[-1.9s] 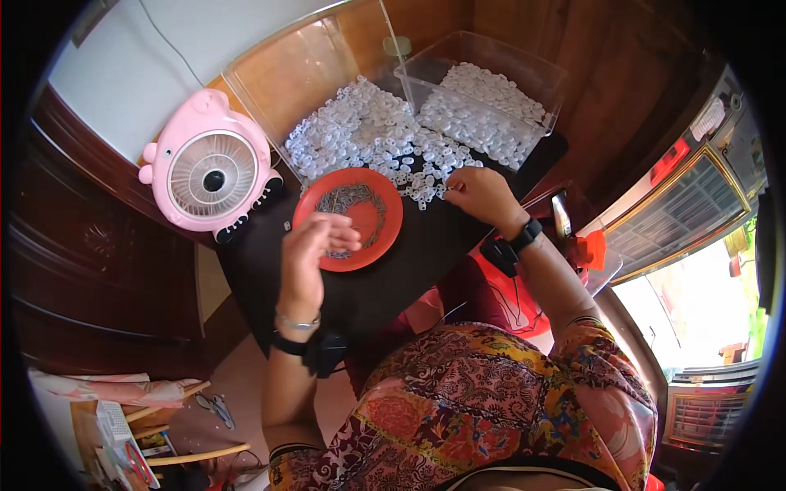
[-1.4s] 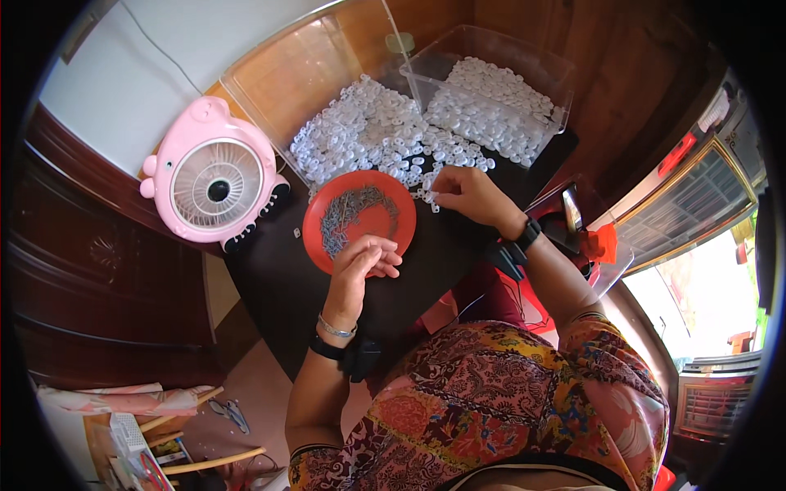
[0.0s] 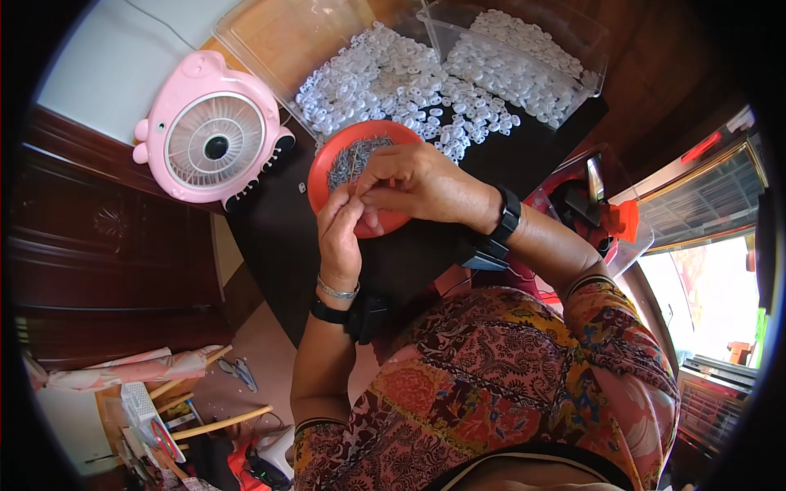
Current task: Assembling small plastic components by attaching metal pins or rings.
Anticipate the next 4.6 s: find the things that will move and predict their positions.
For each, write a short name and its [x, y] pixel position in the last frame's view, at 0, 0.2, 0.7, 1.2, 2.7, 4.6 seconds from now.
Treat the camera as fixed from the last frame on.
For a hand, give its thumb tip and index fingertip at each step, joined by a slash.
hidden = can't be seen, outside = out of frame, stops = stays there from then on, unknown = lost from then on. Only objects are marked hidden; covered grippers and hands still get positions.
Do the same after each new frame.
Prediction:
small white plastic piece: [357, 193] [346, 189] [336, 187] [342, 190] [382, 205] hidden
left hand: [355, 196]/[370, 204] [342, 189]/[360, 191] [331, 191]/[338, 198] [339, 195]/[344, 204] [380, 207]/[382, 220] unknown
right hand: [373, 201]/[366, 192] [359, 192]/[355, 184] [382, 183]/[384, 175] [369, 186]/[373, 180] [383, 191]/[388, 198] [442, 136]/[437, 134]

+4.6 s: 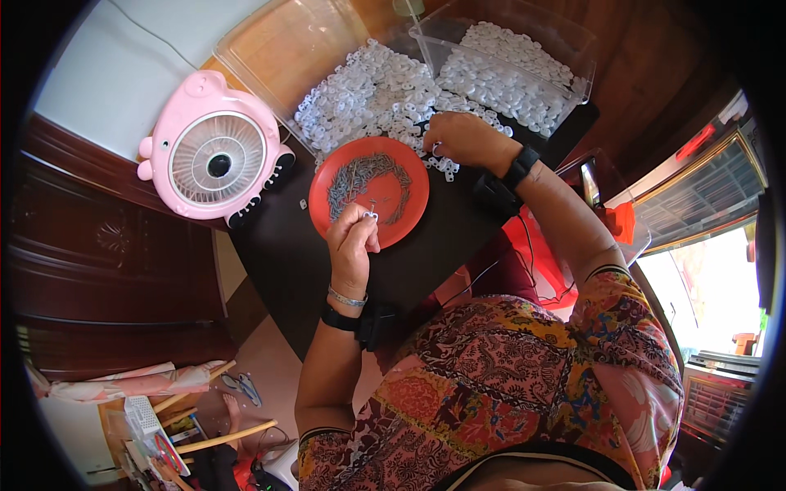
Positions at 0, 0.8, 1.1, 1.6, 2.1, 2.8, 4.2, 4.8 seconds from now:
small white plastic piece: [436, 147] [400, 154] [383, 191] [380, 202] [388, 200] [386, 205] [385, 207] [381, 211]
right hand: [437, 150]/[432, 148] [408, 154]/[400, 149] [393, 189]/[384, 184] [388, 202]/[377, 198] [393, 193]/[385, 193] [393, 203]/[384, 201] [391, 208]/[384, 204] [388, 213]/[382, 207]

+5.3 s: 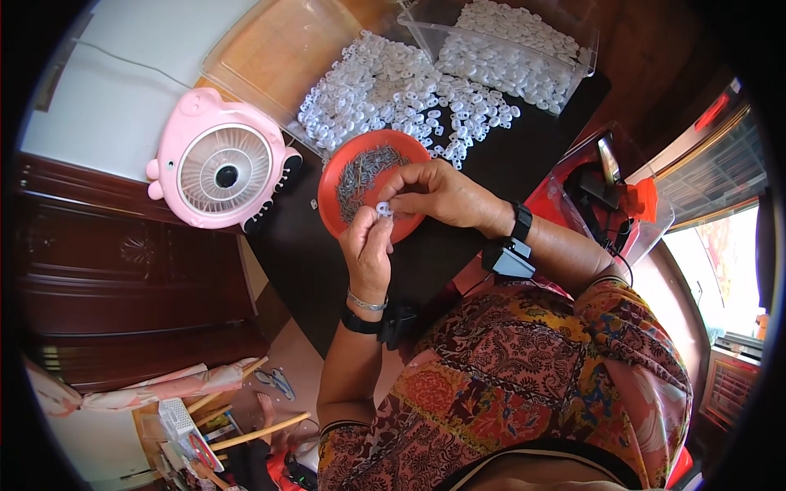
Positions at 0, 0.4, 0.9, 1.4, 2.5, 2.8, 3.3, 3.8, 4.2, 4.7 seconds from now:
small white plastic piece: [384, 214] [384, 213] [385, 219] [385, 234] hidden hidden hidden hidden hidden hidden
small white plastic piece: [383, 209] [384, 211] [385, 218] [385, 233] hidden hidden hidden hidden hidden hidden
small white plastic piece: hidden hidden hidden hidden hidden hidden [453, 122] [468, 129] [429, 202] [391, 209]
left hand: [386, 216]/[385, 232] [380, 213]/[388, 227] [370, 214]/[386, 220] [372, 235]/[379, 251] [375, 221]/[390, 229] [380, 219]/[393, 229] [386, 217]/[399, 227] [390, 215]/[402, 226] [411, 217]/[414, 222] [392, 212]/[402, 221]
right hand: [392, 208]/[381, 203] [396, 230]/[381, 206] [389, 236]/[378, 213] [390, 254]/[377, 227] outside [472, 113]/[467, 107] [460, 122]/[456, 120] [470, 131]/[471, 129] [438, 197]/[434, 192] [404, 211]/[401, 203]

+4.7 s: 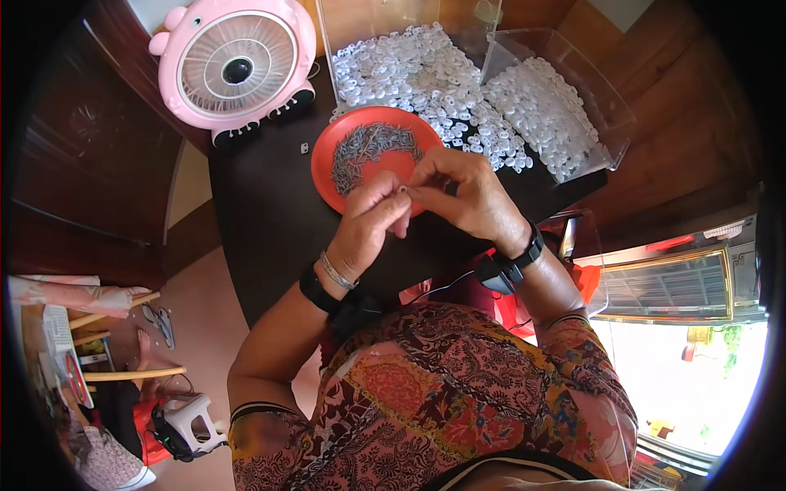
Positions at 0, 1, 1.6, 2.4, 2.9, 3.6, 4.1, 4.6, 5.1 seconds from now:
small white plastic piece: [403, 189] [373, 169] [400, 191] [401, 196] [389, 186] stops
thin metal pin: hidden hidden [410, 184] [400, 181] stops
left hand: [404, 192]/[406, 206] [372, 169]/[379, 181] [400, 191]/[399, 205] [402, 199]/[393, 214] [388, 186]/[389, 199] [389, 189]/[391, 201] unknown
right hand: [417, 196]/[418, 187] [394, 166]/[395, 161] [419, 179]/[414, 185] [412, 192]/[414, 192] [481, 137]/[478, 138] [468, 143]/[471, 141] [465, 139]/[464, 130] [474, 140]/[471, 132] [467, 132]/[466, 124]

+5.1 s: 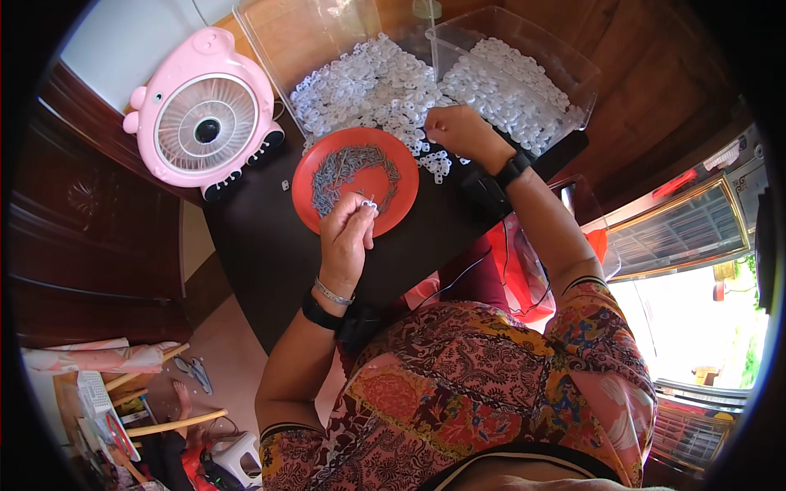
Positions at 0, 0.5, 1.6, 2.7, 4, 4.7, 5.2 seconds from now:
small white plastic piece: [370, 205] [369, 210] [372, 214] [373, 214] [393, 231] hidden hidden
small white plastic piece: hidden [369, 195] [379, 193] [378, 199] [394, 229] hidden hidden
left hand: [367, 207]/[372, 217] [367, 209]/[374, 220] [370, 215]/[371, 231] [369, 215]/[373, 230] [376, 213]/[392, 227] [381, 231]/[389, 245] [371, 234]/[383, 246]
right hand: [432, 132]/[430, 125] [380, 191]/[376, 187] [388, 195]/[383, 191] [386, 203]/[382, 197] [401, 246]/[396, 216] [404, 255]/[399, 228] [391, 255]/[387, 237]

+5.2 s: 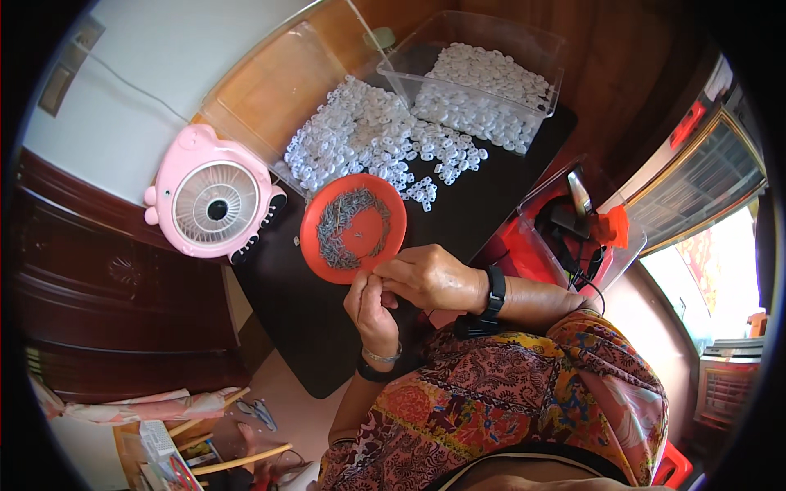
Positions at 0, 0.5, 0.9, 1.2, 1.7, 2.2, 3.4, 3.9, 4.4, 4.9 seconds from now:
small white plastic piece: hidden hidden hidden hidden [386, 276] [369, 288] [368, 291] [373, 273] [371, 267] [328, 269]
left hand: [370, 274]/[384, 282] [365, 284]/[381, 284] [363, 285]/[380, 287] [367, 285]/[381, 287] [385, 278]/[395, 287] [368, 290]/[376, 299] [370, 293]/[376, 302] [372, 275]/[381, 284] [368, 270]/[383, 276] [326, 271]/[339, 275]
right hand: [390, 289]/[381, 275] [459, 63]/[453, 40] [430, 206]/[443, 198] [429, 199]/[435, 194] [392, 275]/[390, 269] [362, 200]/[362, 193] [424, 184]/[403, 179] [421, 194]/[418, 182] [420, 190]/[421, 184] [368, 234]/[366, 227]

